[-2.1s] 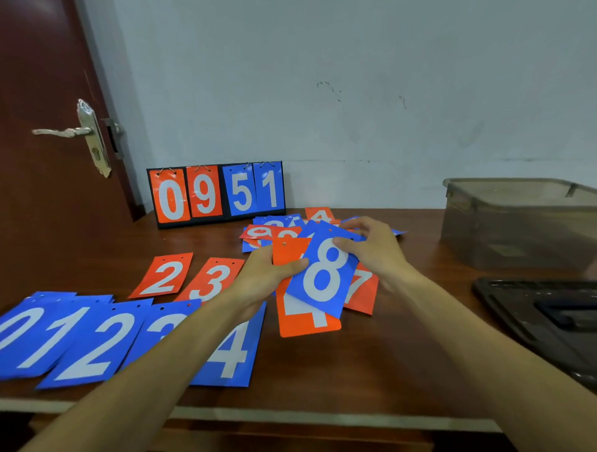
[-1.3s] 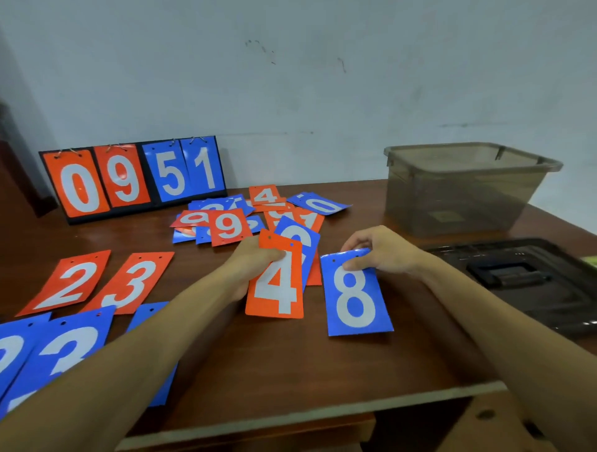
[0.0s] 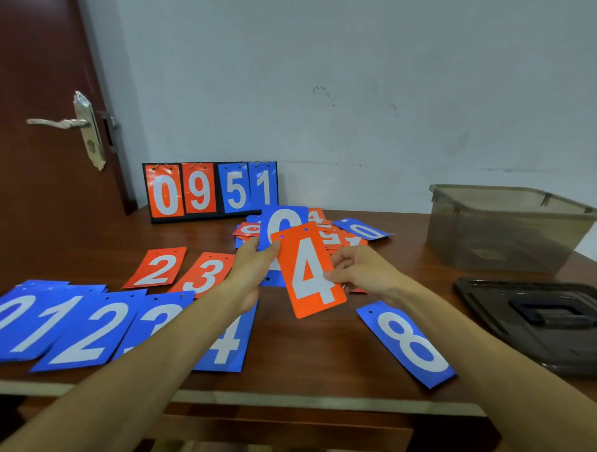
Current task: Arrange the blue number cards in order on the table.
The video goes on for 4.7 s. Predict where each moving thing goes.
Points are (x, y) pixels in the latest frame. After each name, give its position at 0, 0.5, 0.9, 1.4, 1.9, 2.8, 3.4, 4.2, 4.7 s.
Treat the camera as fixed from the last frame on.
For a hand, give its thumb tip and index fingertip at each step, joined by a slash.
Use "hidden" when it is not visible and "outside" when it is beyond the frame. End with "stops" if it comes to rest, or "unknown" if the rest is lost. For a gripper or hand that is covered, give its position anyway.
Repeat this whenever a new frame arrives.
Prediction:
orange number 4 card: (309, 270) (298, 289) (269, 257) (250, 274) (243, 270) stops
blue number 5 card: (279, 238) (270, 256) (189, 240) (206, 246) (228, 247) (300, 296) (288, 337) (284, 350) (284, 350)
orange number 6 card: (283, 236) (283, 236) (283, 236) (283, 236) (283, 236) (283, 236) (283, 236) (282, 230) (285, 223)
blue number 6 card: hidden hidden hidden hidden hidden hidden hidden (262, 244) (287, 230)
left hand: (281, 238)/(283, 238) (262, 259)/(261, 254) (175, 233)/(176, 232) (191, 238)/(191, 238) (210, 241)/(207, 239) (266, 273)/(272, 290) (245, 319)/(255, 308) (259, 237)/(269, 240) (272, 222)/(274, 222)
right hand: (322, 273)/(326, 269) (302, 273)/(301, 242) (287, 238)/(291, 231) (256, 252)/(258, 241) (231, 222)/(240, 223) (294, 270)/(297, 263) (278, 304)/(282, 292) (280, 248)/(279, 238) (298, 230)/(292, 226)

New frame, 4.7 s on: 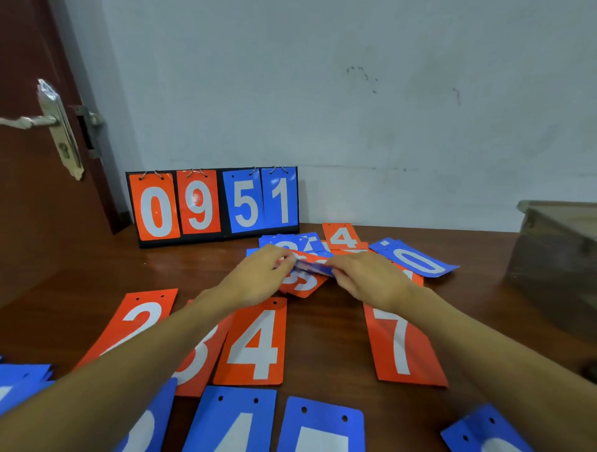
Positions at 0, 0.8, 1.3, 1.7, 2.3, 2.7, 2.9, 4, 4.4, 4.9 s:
orange number 6 card: (312, 260) (322, 291) (350, 301) (355, 281) (331, 352) (337, 357) (356, 343) (355, 350) stops
blue number 6 card: (314, 267) (292, 281) (287, 306) (314, 308) (278, 317) (276, 345) (260, 326) (268, 328) (321, 374) outside
left hand: (294, 257)/(296, 253) (303, 292)/(298, 272) (284, 283)/(291, 286) (320, 309)/(314, 286) (321, 321)/(306, 294) (299, 326)/(301, 316) (265, 311)/(270, 307) (271, 321)/(260, 304) (286, 361)/(301, 369) outside/(349, 447)
right hand: (330, 268)/(321, 260) (352, 298)/(350, 271) (365, 295)/(378, 273) (371, 290)/(376, 291) (333, 321)/(349, 281) (336, 332)/(348, 278) (367, 315)/(377, 283) (284, 292)/(291, 271) (339, 328)/(337, 317) (414, 423)/(417, 405)

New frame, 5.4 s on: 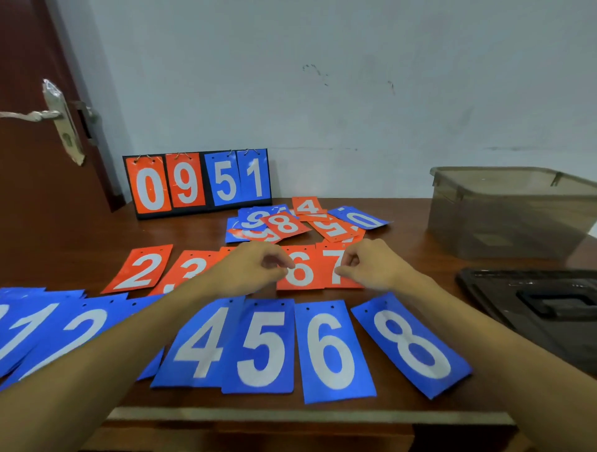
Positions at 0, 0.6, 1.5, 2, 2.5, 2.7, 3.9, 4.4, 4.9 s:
blue number 0 card: (359, 219) (355, 216) (369, 198) (294, 258) (284, 256) (272, 255) (6, 296) outside outside
blue number 7 card: hidden hidden (353, 175) (278, 212) (255, 275) (246, 278) (33, 281) outside outside
left hand: (288, 268)/(297, 266) (305, 230)/(306, 226) (331, 207)/(326, 199) (279, 247)/(281, 231) (244, 240)/(246, 239) (232, 241)/(239, 240) (13, 301)/(12, 285) outside outside
right hand: (334, 267)/(342, 270) (351, 224)/(366, 214) (375, 200)/(375, 197) (307, 253)/(306, 255) (303, 252)/(302, 256) (288, 253)/(292, 253) (101, 252)/(104, 252) (55, 265)/(57, 257) (7, 297)/(37, 285)

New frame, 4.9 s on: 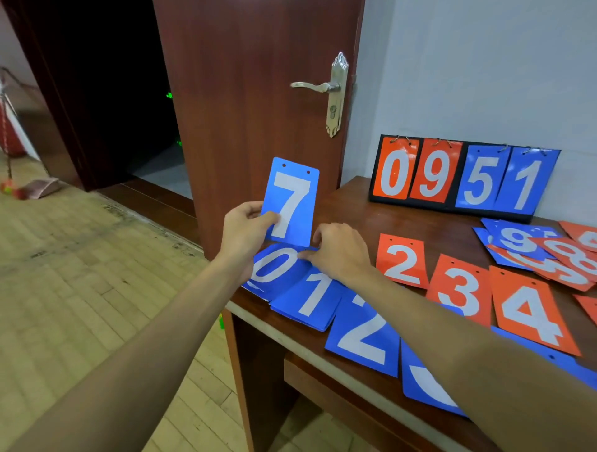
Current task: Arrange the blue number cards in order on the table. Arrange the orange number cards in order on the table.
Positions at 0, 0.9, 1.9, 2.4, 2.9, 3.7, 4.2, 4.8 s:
blue number 0 card: (274, 266) (260, 256) stops
blue number 7 card: (289, 202) outside outside outside outside stops
left hand: (277, 207)/(273, 206) outside outside outside outside outside outside outside
right hand: (299, 250)/(317, 246) outside outside outside outside outside outside outside

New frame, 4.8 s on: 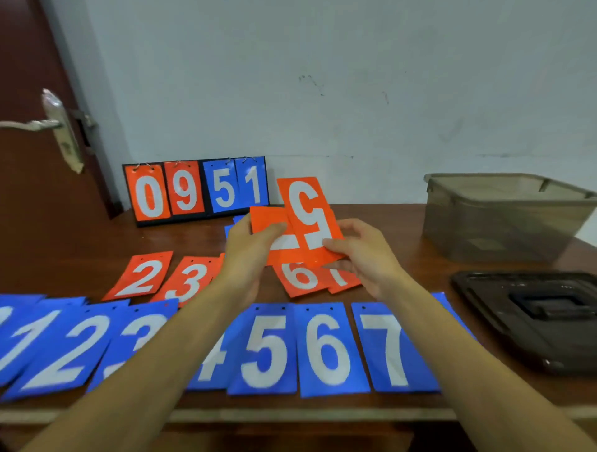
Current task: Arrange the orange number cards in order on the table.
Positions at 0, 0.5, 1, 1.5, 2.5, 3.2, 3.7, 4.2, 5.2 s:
orange number 5 card: (310, 216) (284, 292) (268, 312) (245, 305) (259, 267) (269, 273) stops
orange number 1 card: (276, 238) (237, 314) (268, 250) (262, 246) (321, 284) (318, 264) (195, 251) (96, 264) (105, 275)
left hand: (287, 222)/(287, 214) (232, 287)/(231, 279) (264, 272)/(265, 268) (242, 284)/(244, 272) (253, 261)/(243, 250) (273, 241)/(273, 244) (181, 255)/(176, 244) (86, 260)/(78, 250) (221, 237)/(227, 232)
right hand: (322, 240)/(325, 227) (324, 289)/(323, 273) (282, 263)/(296, 244) (271, 240)/(273, 231) (303, 253)/(300, 253) (315, 231)/(312, 232) (210, 223)/(216, 217) (155, 235)/(152, 232) (235, 246)/(246, 226)

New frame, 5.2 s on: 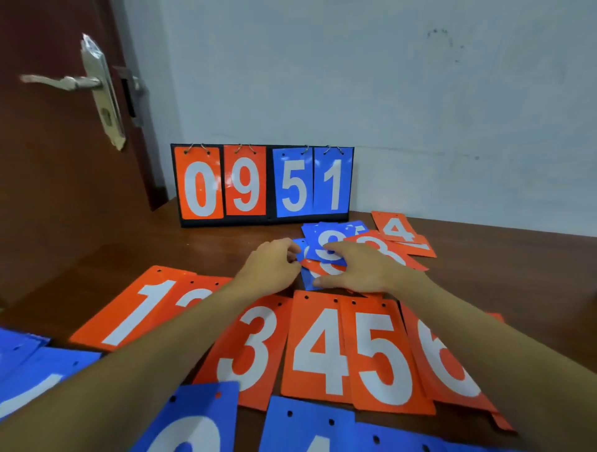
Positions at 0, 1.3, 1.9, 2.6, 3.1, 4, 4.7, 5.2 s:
blue number 9 card: (328, 242) (320, 249) (307, 244) (348, 313) (389, 309) (457, 321) (441, 342) outside
orange number 8 card: (382, 250) (381, 251) (419, 226) outside outside (584, 378) outside outside
left hand: (292, 262)/(299, 253) (318, 252)/(308, 245) (314, 248)/(300, 237) (390, 377)/(378, 359) (454, 387)/(436, 347) (494, 321)/(477, 308) (498, 373)/(478, 342) outside
right hand: (313, 279)/(324, 245) (389, 262)/(410, 243) (430, 252)/(425, 244) (394, 339)/(413, 291) (528, 351)/(520, 324) (565, 332)/(558, 308) (497, 311)/(503, 294) outside

